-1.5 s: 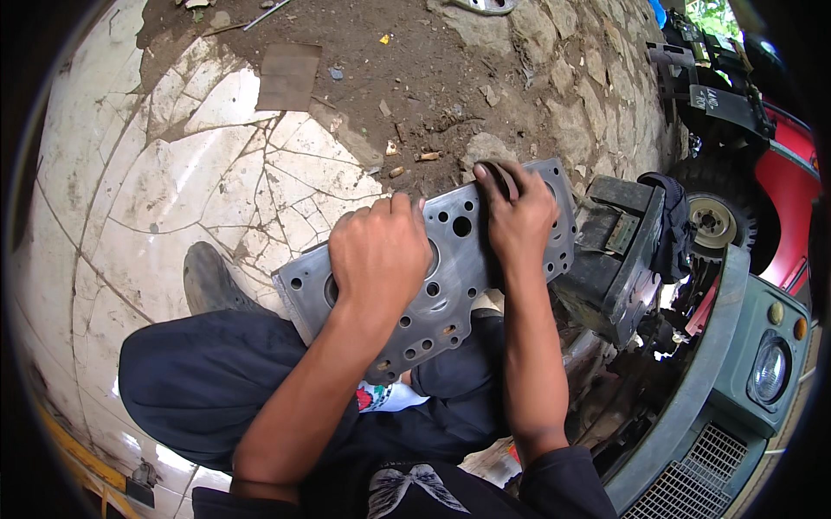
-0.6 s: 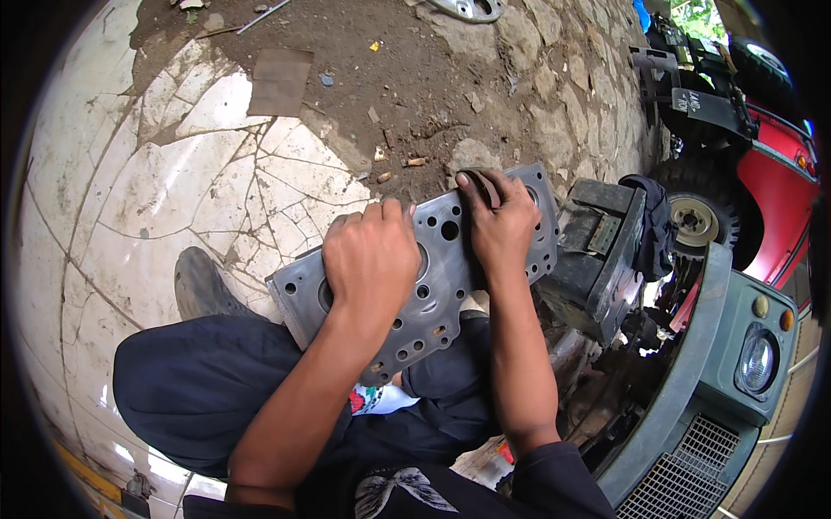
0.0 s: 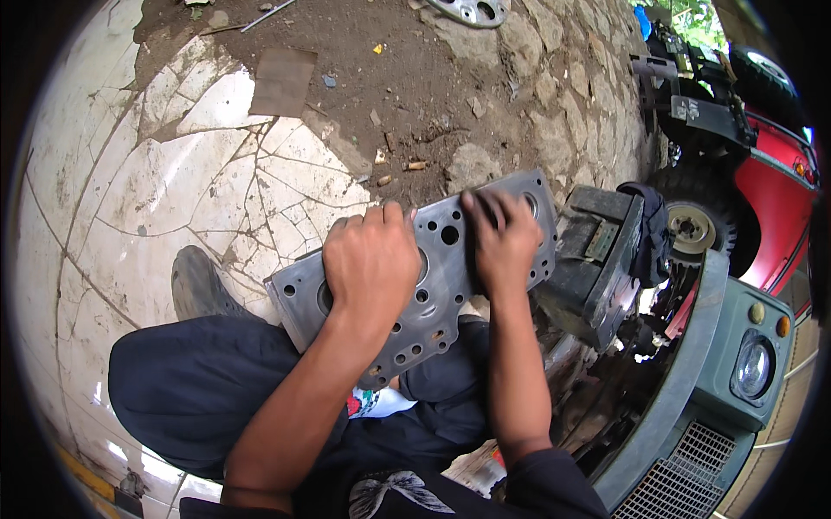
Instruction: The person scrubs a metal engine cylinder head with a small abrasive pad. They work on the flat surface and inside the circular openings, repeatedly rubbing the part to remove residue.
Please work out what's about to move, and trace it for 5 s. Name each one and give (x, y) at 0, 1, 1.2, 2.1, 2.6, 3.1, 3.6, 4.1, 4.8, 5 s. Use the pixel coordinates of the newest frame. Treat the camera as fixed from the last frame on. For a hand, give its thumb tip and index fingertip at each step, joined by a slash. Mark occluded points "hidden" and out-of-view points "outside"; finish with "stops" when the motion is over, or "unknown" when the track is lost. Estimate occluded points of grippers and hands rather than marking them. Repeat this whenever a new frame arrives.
small folded brown abrasive pad: (488, 208) (482, 191) (484, 217) (483, 230) (482, 190) (492, 227) (499, 187) (500, 225) (475, 195) (481, 230)
right hand: (466, 202)/(485, 197) (466, 195)/(484, 190) (466, 203)/(481, 195) (462, 210)/(478, 202) (464, 190)/(479, 183) (474, 211)/(489, 203) (478, 187)/(493, 184) (478, 204)/(490, 199) (459, 200)/(474, 191) (456, 214)/(470, 205)

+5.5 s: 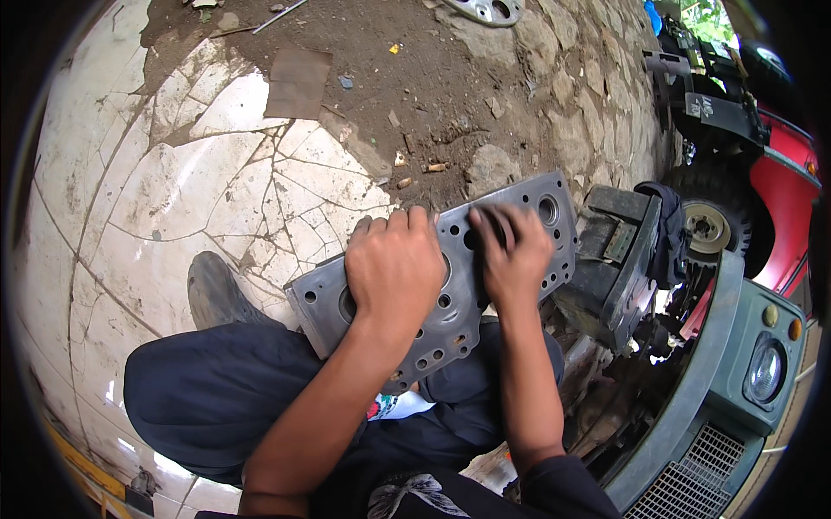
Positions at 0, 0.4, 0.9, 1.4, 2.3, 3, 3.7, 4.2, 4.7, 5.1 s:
small folded brown abrasive pad: (496, 227) (503, 233) (500, 229) (495, 201) (495, 189) (509, 240) (506, 209) (515, 225) (510, 229) (512, 253)
left hand: (431, 220)/(413, 228) (429, 215)/(413, 225) (430, 219)/(412, 228) (430, 219)/(414, 227) (427, 217)/(411, 224) (429, 217)/(412, 225) (430, 218)/(414, 224) (432, 216)/(415, 223) (427, 217)/(410, 225) (432, 208)/(414, 193)
right hand: (473, 206)/(485, 199) (479, 213)/(494, 206) (475, 210)/(493, 204) (476, 202)/(496, 195) (475, 187)/(499, 183) (484, 217)/(506, 210) (485, 205)/(506, 198) (487, 212)/(502, 205) (485, 214)/(502, 205) (493, 244)/(505, 234)

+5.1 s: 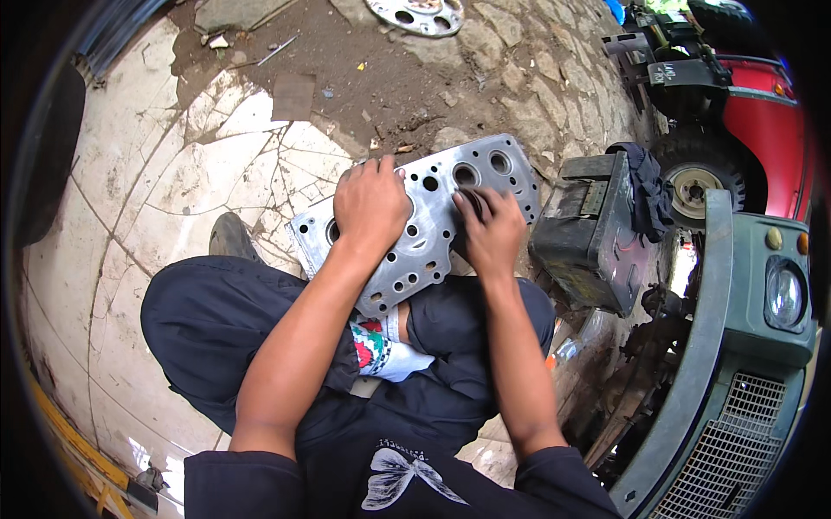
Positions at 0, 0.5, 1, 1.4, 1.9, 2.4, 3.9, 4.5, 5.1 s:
small folded brown abrasive pad: (476, 204) (410, 247) (385, 150) (402, 140) (443, 158) (466, 150) (451, 163) (446, 159) (440, 161)
left hand: (402, 174)/(389, 167) (413, 273)/(390, 220) (403, 168)/(382, 144) (424, 144)/(405, 135) (437, 141)/(436, 142) (453, 161)/(450, 152) (405, 159)/(391, 175) (421, 161)/(418, 180) (421, 162)/(419, 177)
right hand: (457, 196)/(468, 189) (404, 242)/(424, 210) (484, 185)/(491, 160) (491, 140)/(496, 127) (448, 149)/(456, 130) (480, 150)/(488, 131) (435, 168)/(448, 163) (432, 161)/(444, 161) (429, 162)/(439, 160)

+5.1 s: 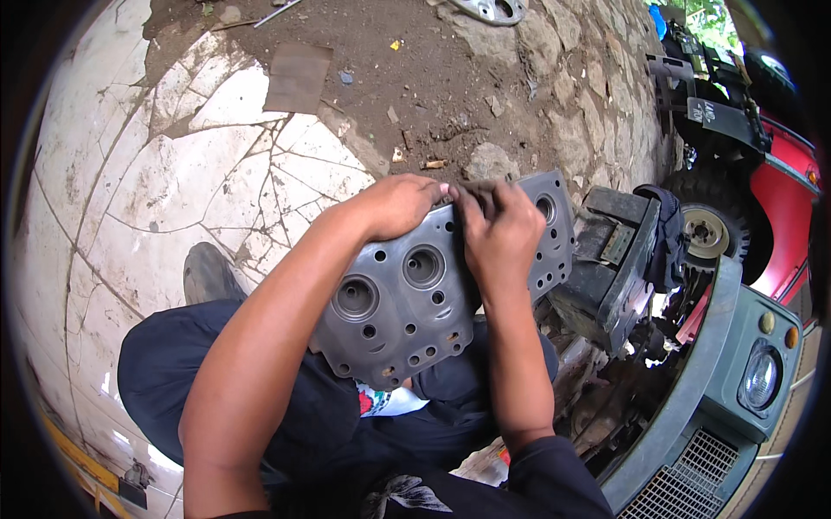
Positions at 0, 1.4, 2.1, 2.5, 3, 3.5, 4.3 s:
small folded brown abrasive pad: (479, 199) (473, 211) (498, 236) (519, 226) (487, 217) (483, 211) (511, 254)
left hand: (452, 188)/(442, 197) (443, 184)/(418, 204) (444, 186)/(416, 208) (441, 179)/(419, 200) stops
right hand: (465, 196)/(478, 196) (460, 209)/(477, 206) (480, 222)/(489, 220) (502, 221)/(504, 212) (485, 216)/(485, 205) (480, 209)/(479, 201) (499, 248)/(504, 241)

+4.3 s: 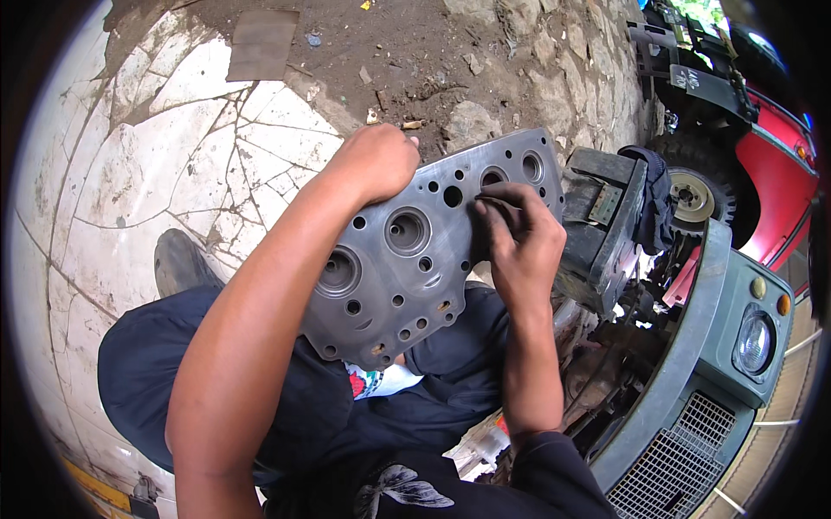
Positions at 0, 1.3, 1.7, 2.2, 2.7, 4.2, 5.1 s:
small folded brown abrasive pad: (500, 209) (471, 174) (466, 184) (465, 200) (458, 170) (510, 143) (517, 166)
left hand: (417, 139)/(395, 159) (423, 140)/(406, 156) (425, 133)/(405, 161) (420, 130)/(406, 163) (418, 133)/(406, 163) (491, 142)/(486, 116) (454, 168)/(425, 140)
right hand: (487, 203)/(492, 194) (459, 163)/(471, 157) (448, 168)/(464, 162) (448, 179)/(462, 174) (448, 166)/(459, 158) (531, 148)/(523, 117) (492, 154)/(508, 146)

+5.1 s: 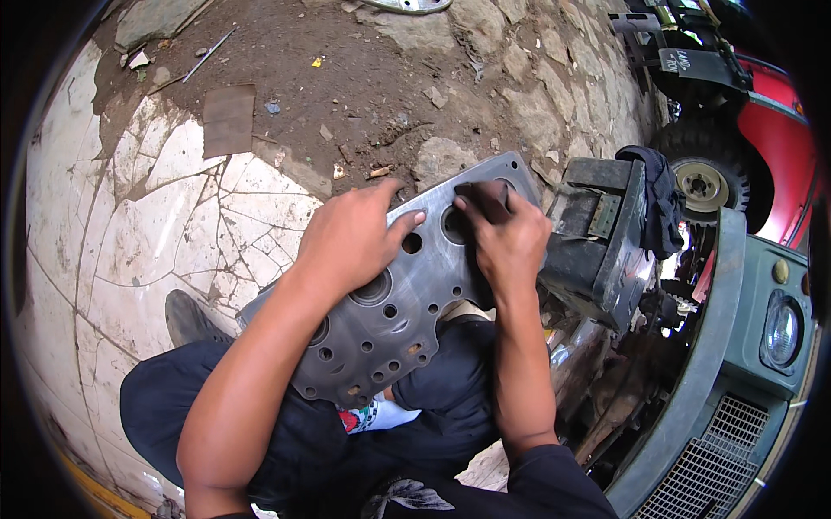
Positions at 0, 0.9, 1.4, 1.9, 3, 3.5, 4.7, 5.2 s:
small folded brown abrasive pad: (486, 200) (485, 204) (474, 167) (474, 186) (464, 207) (456, 225) (458, 197) (444, 182)
left hand: (418, 214)/(391, 188) (416, 220)/(387, 194) (421, 217)/(390, 192) (418, 217)/(387, 203) (414, 211)/(386, 186) (415, 222)/(387, 194) (433, 200)/(417, 162) (407, 200)/(396, 165)
right hand: (458, 192)/(475, 180) (463, 193)/(481, 186) (456, 174)/(473, 168) (445, 187)/(468, 181) (440, 196)/(456, 182) (442, 209)/(452, 196) (446, 197)/(459, 178) (483, 184)/(489, 160)

